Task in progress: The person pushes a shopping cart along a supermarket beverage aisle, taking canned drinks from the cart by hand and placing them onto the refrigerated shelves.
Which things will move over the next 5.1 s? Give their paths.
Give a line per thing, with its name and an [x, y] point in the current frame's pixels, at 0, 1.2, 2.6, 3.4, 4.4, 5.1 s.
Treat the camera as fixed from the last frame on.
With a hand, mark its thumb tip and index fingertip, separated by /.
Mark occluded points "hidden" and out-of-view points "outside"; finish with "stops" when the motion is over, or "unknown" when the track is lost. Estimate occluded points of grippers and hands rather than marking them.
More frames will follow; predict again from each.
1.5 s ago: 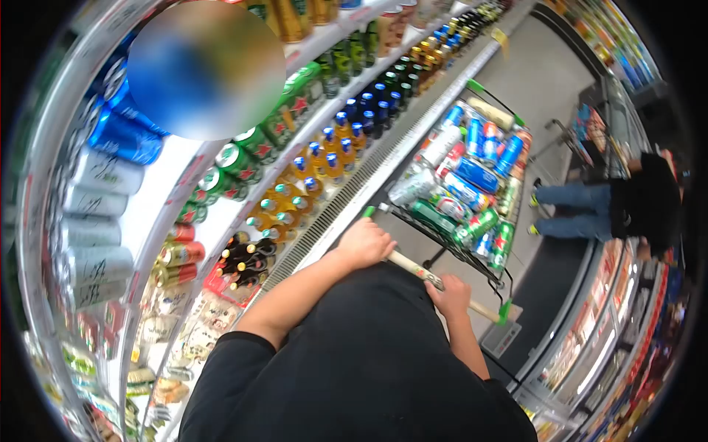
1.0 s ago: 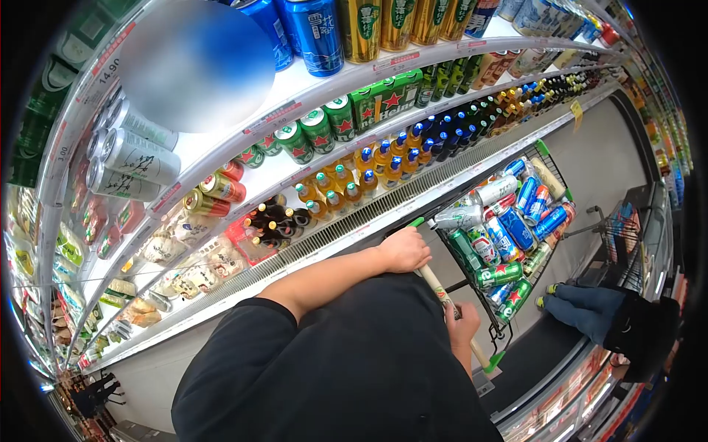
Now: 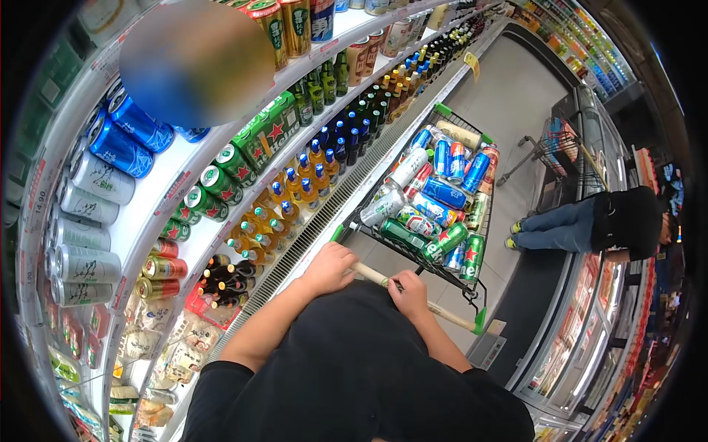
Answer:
shopping cart with green corners: [434, 210] [448, 207] [445, 201] stops
green Heineken can: [446, 241] [446, 241] [459, 231] [264, 239] [194, 224] [194, 221]
left hand: [354, 273]/[356, 261] [380, 277]/[364, 264] [444, 249]/[441, 244] [291, 255]/[263, 243] [208, 224]/[188, 221] [317, 236]/[316, 239]
right hand: [390, 283]/[393, 281] [404, 283]/[414, 287] [460, 220]/[482, 220] [268, 260]/[263, 207] [246, 262]/[241, 235] [444, 246]/[450, 249]

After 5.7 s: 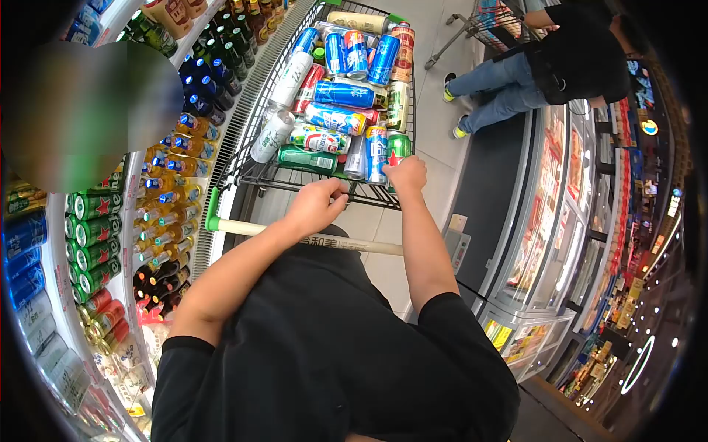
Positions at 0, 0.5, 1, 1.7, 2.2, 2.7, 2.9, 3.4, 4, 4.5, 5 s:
green Heineken can: [398, 152] [334, 151] [130, 294] [104, 296] stops
tall silver-white beer can: [272, 135] [272, 135] [272, 135] [272, 135] [272, 135] [272, 135] [272, 135] [268, 139] [168, 212] [64, 345] [47, 349]
left hand: [345, 200]/[343, 192] [337, 204]/[318, 166] [154, 293]/[139, 286] [112, 284]/[102, 287] [118, 283]/[107, 281] [141, 280]/[132, 278] [170, 240]/[159, 229] [253, 204]/[248, 186] [214, 246]/[181, 203] [88, 340]/[73, 340] [81, 350]/[71, 365]
right hand: [386, 168]/[410, 164] [326, 174]/[341, 153] [154, 305]/[135, 279] [177, 301]/[168, 284] [185, 292]/[179, 273] [227, 210]/[232, 192] [275, 142]/[298, 123] [269, 127]/[290, 118] [152, 214]/[146, 158] [92, 367]/[70, 331] [66, 358]/[50, 334]

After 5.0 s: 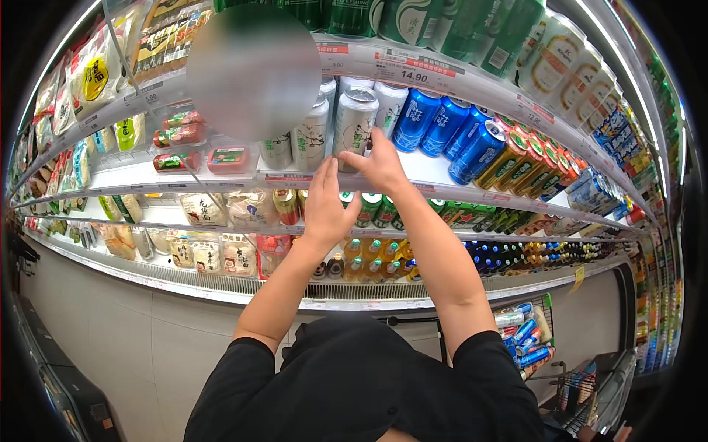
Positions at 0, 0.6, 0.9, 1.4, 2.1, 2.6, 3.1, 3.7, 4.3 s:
tall silver-white beer can: [355, 125] [349, 140] [346, 133] stops
tall silver-white beer can: [509, 319] [509, 319] [509, 319] [509, 319] [510, 327] [486, 289] [415, 184] [387, 131] [394, 141]
left hand: [356, 195]/[331, 160] [358, 199]/[344, 174] [408, 271]/[408, 255] [468, 352]/[475, 347] [501, 332]/[496, 320] [489, 315]/[485, 288] [420, 221]/[403, 179] [385, 202]/[369, 167] [396, 211]/[385, 184]
right hand: [341, 156]/[362, 137] [334, 165]/[366, 129] [410, 264]/[416, 252] [494, 325]/[494, 331] [504, 328]/[501, 335] [468, 319]/[485, 297] [401, 217]/[413, 186] [373, 153]/[392, 135] [385, 182]/[419, 158]

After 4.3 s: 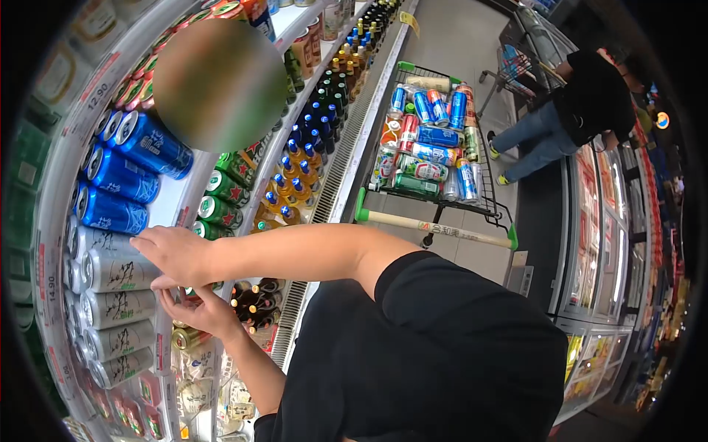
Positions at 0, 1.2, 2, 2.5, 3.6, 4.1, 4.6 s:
tall blue beer can: [438, 137] [433, 136] [425, 125] [234, 198] [132, 180] [134, 185] [142, 188]
left hand: [192, 274]/[163, 279] [437, 185]/[436, 179] [430, 156]/[407, 143] [257, 211]/[228, 196] [165, 170]/[129, 202] [165, 178]/[131, 203] [351, 157]/[342, 141]
right hand: [158, 287]/[138, 242] [443, 148]/[441, 129] [438, 136]/[417, 109] [223, 183]/[196, 142] [189, 202]/[172, 174] [347, 166]/[335, 149] [440, 142]/[446, 135]

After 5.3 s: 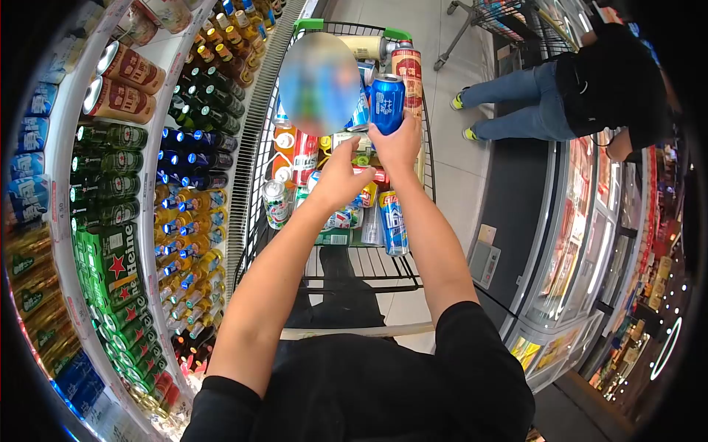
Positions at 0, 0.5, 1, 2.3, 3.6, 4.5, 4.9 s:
shopping cart with green corners: [345, 177] [345, 177] [345, 177] [345, 177] [334, 190] [364, 170] [375, 150]
tall blue beer can: [386, 105] [241, 232] [140, 411] [100, 421] stops
left hand: [372, 171]/[353, 141] [268, 276]/[237, 241] [164, 397]/[135, 401] [130, 411]/[117, 416] [267, 338]/[259, 320] [278, 326]/[255, 322] [284, 301]/[259, 296]
right hand: [372, 126]/[402, 112] [244, 275]/[253, 227] [155, 441]/[115, 433] [103, 427]/[81, 420] [342, 336]/[358, 318] [359, 321]/[373, 316] [370, 303]/[384, 293]

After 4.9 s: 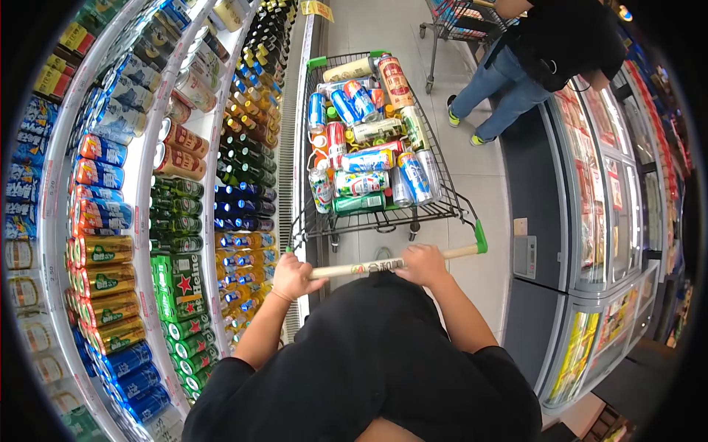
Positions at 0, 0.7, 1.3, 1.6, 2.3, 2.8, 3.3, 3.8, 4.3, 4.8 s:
shopping cart with green corners: [371, 152] [378, 130] [347, 105] [331, 110] [324, 99] [334, 78] [342, 52] [281, 63] [236, 83] [236, 83]
left hand: [325, 280]/[304, 277] [323, 262]/[303, 260] [321, 224]/[301, 220] [322, 205]/[303, 202] [321, 192]/[303, 189] [322, 177]/[303, 174] [322, 164]/[305, 160] [278, 162]/[265, 153] [157, 221]/[133, 225] [161, 220]/[134, 226]
right hand: [399, 271]/[408, 260] [451, 237]/[463, 237] [453, 198]/[459, 197] [447, 182]/[446, 181] [440, 172]/[436, 169] [439, 164]/[436, 159] [428, 141]/[422, 132] [213, 149]/[199, 139] [128, 228]/[121, 208] [129, 233]/[123, 211]

